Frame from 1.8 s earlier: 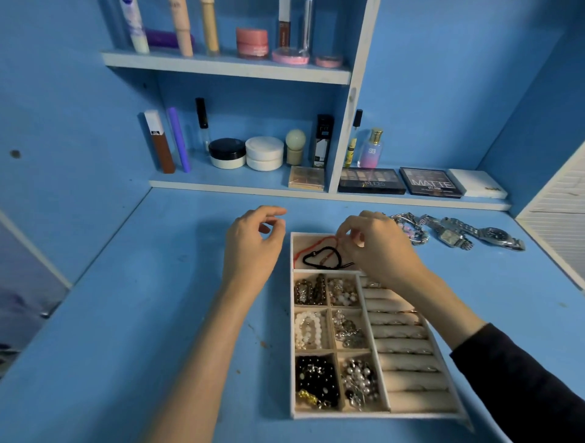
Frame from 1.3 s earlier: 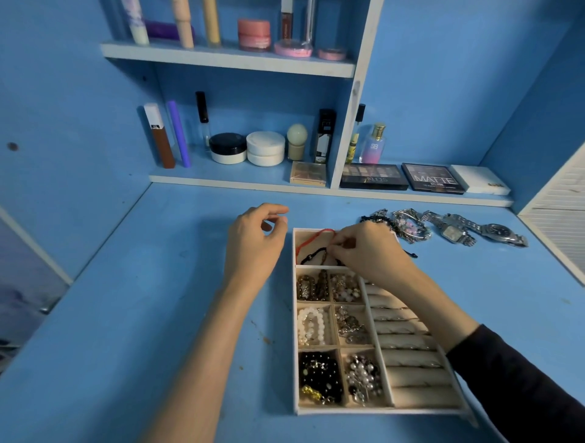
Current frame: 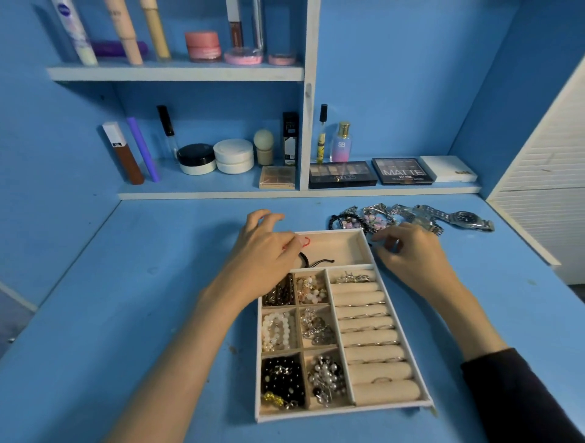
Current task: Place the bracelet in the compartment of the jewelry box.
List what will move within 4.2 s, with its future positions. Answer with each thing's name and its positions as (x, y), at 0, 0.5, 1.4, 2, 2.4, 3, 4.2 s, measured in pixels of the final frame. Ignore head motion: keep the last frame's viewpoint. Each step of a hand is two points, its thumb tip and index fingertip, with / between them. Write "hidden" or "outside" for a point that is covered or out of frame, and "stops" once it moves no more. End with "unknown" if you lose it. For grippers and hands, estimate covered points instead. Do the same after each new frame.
black beaded bracelet: (347, 224) (351, 222) (347, 180) (322, 205) (293, 237) (287, 252) (283, 252)
silver charm bangle: (378, 217) (378, 217) (378, 218) (381, 204) (345, 201) (321, 207) (282, 250)
left hand: (301, 233)/(306, 235) (336, 209)/(352, 198) (341, 164)/(350, 155) (311, 190)/(320, 180) (286, 226)/(292, 217) (274, 235)/(274, 231) (248, 230)/(255, 221)
right hand: (379, 244)/(371, 241) (405, 219)/(395, 214) (387, 230)/(385, 226) (399, 205)/(396, 207) (366, 199)/(365, 204) (343, 205)/(343, 209) (305, 238)/(313, 250)

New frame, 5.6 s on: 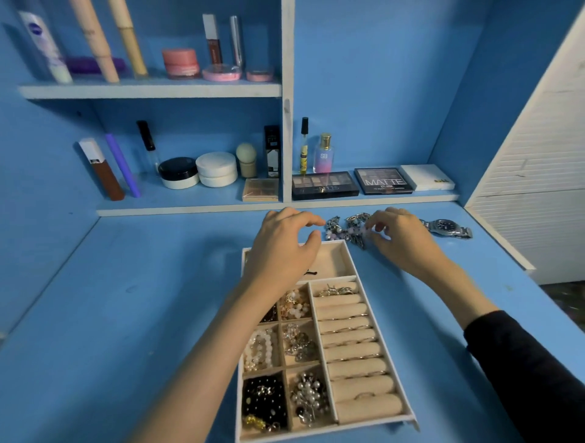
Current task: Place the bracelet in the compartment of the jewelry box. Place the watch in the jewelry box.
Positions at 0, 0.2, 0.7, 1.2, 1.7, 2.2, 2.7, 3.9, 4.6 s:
pink and purple beaded bracelet: (358, 232) (367, 229) (416, 229) (430, 232) (421, 234) (413, 229) (392, 235) (388, 246) (385, 249)
silver chain: (344, 227) (344, 227) (366, 228) (376, 228) (356, 210) (371, 167) (372, 54) (325, 95) (315, 215)
left hand: (315, 226)/(326, 216) (326, 223)/(336, 213) (343, 229)/(352, 218) (356, 226)/(366, 227) (349, 180)/(352, 179) (358, 99)/(359, 96) outside outside (308, 140)/(310, 136)
right hand: (369, 230)/(367, 229) (372, 218)/(374, 220) (430, 203)/(431, 207) (439, 207)/(440, 212) (432, 210)/(432, 215) (426, 212)/(426, 214) (406, 224)/(402, 224) (407, 232)/(405, 231) (405, 232)/(404, 231)

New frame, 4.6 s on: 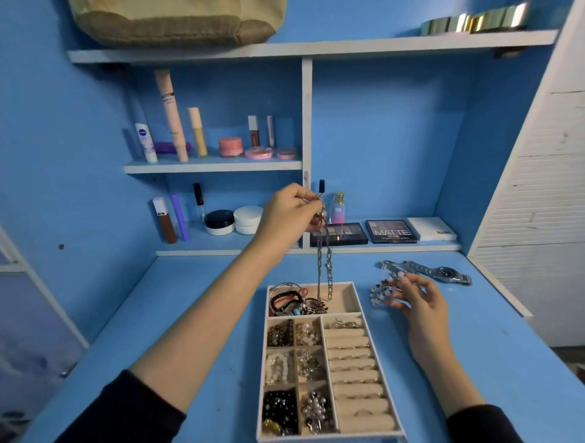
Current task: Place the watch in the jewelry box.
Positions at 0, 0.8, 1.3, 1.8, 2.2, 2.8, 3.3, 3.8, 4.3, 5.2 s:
pink and purple beaded bracelet: (384, 290) (384, 291) (382, 290) (350, 266) (277, 293) (285, 302) (293, 302) stops
silver chain: (323, 260) (315, 300) (320, 305) stops
square-faced silver watch: (393, 268) (393, 268) (393, 268) (393, 268) (393, 268) (393, 268) (393, 268) (405, 276) (398, 249) (311, 250)
left hand: (318, 205)/(319, 203) (316, 274)/(318, 275) (318, 295)/(321, 292) (258, 290)/(269, 284) (248, 297)/(258, 284) (254, 297)/(263, 283) (272, 287)/(278, 274) (372, 268)/(378, 260) (394, 272)/(394, 235) (296, 249)/(290, 232)
right hand: (402, 277)/(401, 276) (401, 276)/(400, 275) (399, 276)/(399, 275) (361, 249)/(361, 250) (285, 274)/(286, 274) (300, 289)/(296, 287) (309, 279)/(306, 281) (404, 281)/(412, 270) (394, 251)/(398, 261) (322, 266)/(318, 266)

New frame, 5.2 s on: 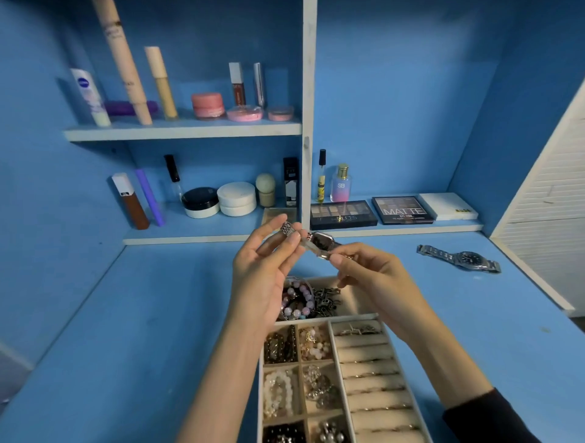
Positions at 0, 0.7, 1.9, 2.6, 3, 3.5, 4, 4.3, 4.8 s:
square-faced silver watch: (320, 242) (330, 250) (343, 263) (332, 271) (338, 286) (340, 293) stops
round-faced silver watch: (469, 260) (469, 260) (469, 260) (469, 260) (469, 260) (469, 260) (469, 260) (465, 258) (431, 217)
left hand: (298, 238)/(289, 216) (340, 253)/(329, 222) (344, 261)/(336, 224) (322, 267)/(319, 247) (329, 271)/(322, 270) (330, 275)/(312, 266) (380, 267)/(375, 260) (409, 273)/(406, 266) (397, 263)/(384, 227)
right hand: (333, 260)/(325, 259) (345, 246)/(335, 262) (349, 256)/(348, 263) (349, 264)/(349, 263) (356, 278)/(354, 283) (353, 279)/(356, 274) (445, 264)/(441, 235) (474, 267)/(462, 250) (417, 228)/(414, 205)

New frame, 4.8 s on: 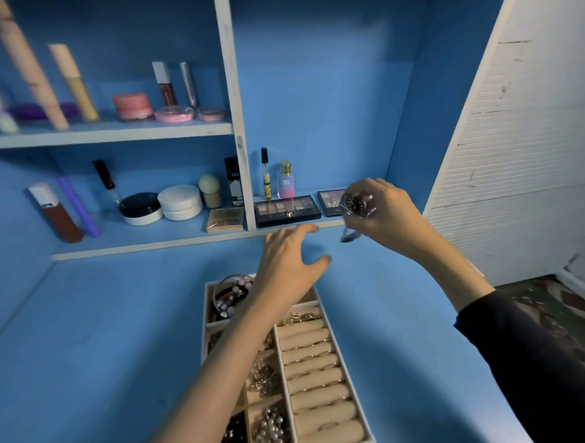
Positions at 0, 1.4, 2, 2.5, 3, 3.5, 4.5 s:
round-faced silver watch: (356, 206) (245, 238) (250, 249) (251, 258) (259, 272) (251, 259) (283, 263)
left hand: (330, 251)/(319, 219) (222, 230)/(231, 227) (250, 236)/(260, 238) (262, 247)/(246, 239) (271, 252)/(273, 266) (250, 236)/(260, 250) (264, 263)/(268, 244)
right hand: (347, 217)/(344, 195) (265, 243)/(273, 255) (263, 241)/(258, 251) (261, 242)/(259, 252) (273, 254)/(273, 264) (260, 281)/(259, 238) (297, 264)/(290, 260)

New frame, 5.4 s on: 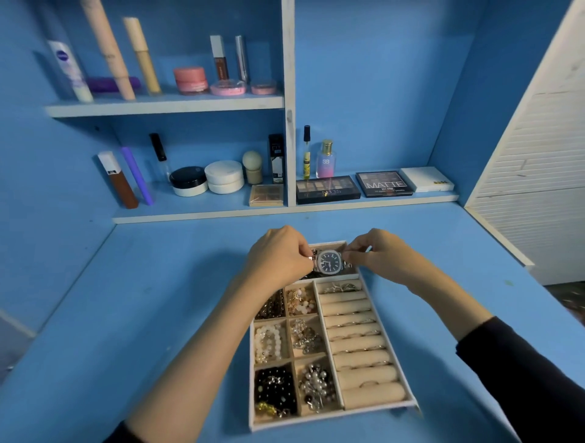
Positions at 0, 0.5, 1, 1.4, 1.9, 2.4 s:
white jewelry box tray: (321, 325) (321, 325) (321, 325) (297, 284) (332, 300) (332, 301)
silver charm bangle: hidden hidden hidden (237, 280) (269, 323) (270, 325)
pink and purple beaded bracelet: (285, 266) (285, 266) (285, 266) (241, 277) (271, 325) (272, 326)
square-faced silver watch: (314, 251) (314, 251) (314, 251) (250, 246) hidden hidden
round-faced silver watch: (329, 262) (329, 266) (329, 265) (271, 242) (277, 270) (278, 270)
left hand: (306, 257)/(315, 256) (310, 250)/(316, 239) (306, 242)/(309, 245) (230, 244)/(239, 251) (246, 286)/(255, 277) (245, 277)/(255, 267)
right hand: (343, 253)/(342, 260) (342, 251)/(345, 244) (369, 244)/(367, 251) (387, 240)/(385, 238) (400, 273)/(384, 249) (403, 277)/(387, 252)

